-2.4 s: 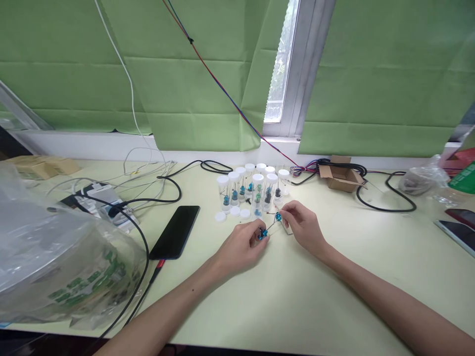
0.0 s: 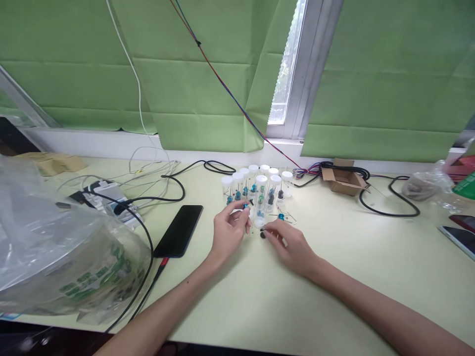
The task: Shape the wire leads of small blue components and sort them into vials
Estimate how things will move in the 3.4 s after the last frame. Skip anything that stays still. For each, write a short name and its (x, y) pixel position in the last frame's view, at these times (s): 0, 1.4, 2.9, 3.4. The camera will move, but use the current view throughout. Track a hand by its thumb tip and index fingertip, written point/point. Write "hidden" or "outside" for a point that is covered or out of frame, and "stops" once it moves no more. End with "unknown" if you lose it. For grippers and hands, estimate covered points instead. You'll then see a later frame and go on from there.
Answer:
small blue component with wire leads: (246, 207) (252, 214) (271, 241) hidden
left hand: (253, 208)/(252, 205) (255, 217)/(256, 212) (244, 233)/(239, 231) (200, 223)/(191, 212)
right hand: (269, 233)/(265, 233) (262, 238)/(255, 237) (273, 234)/(275, 241) (271, 236)/(272, 241)

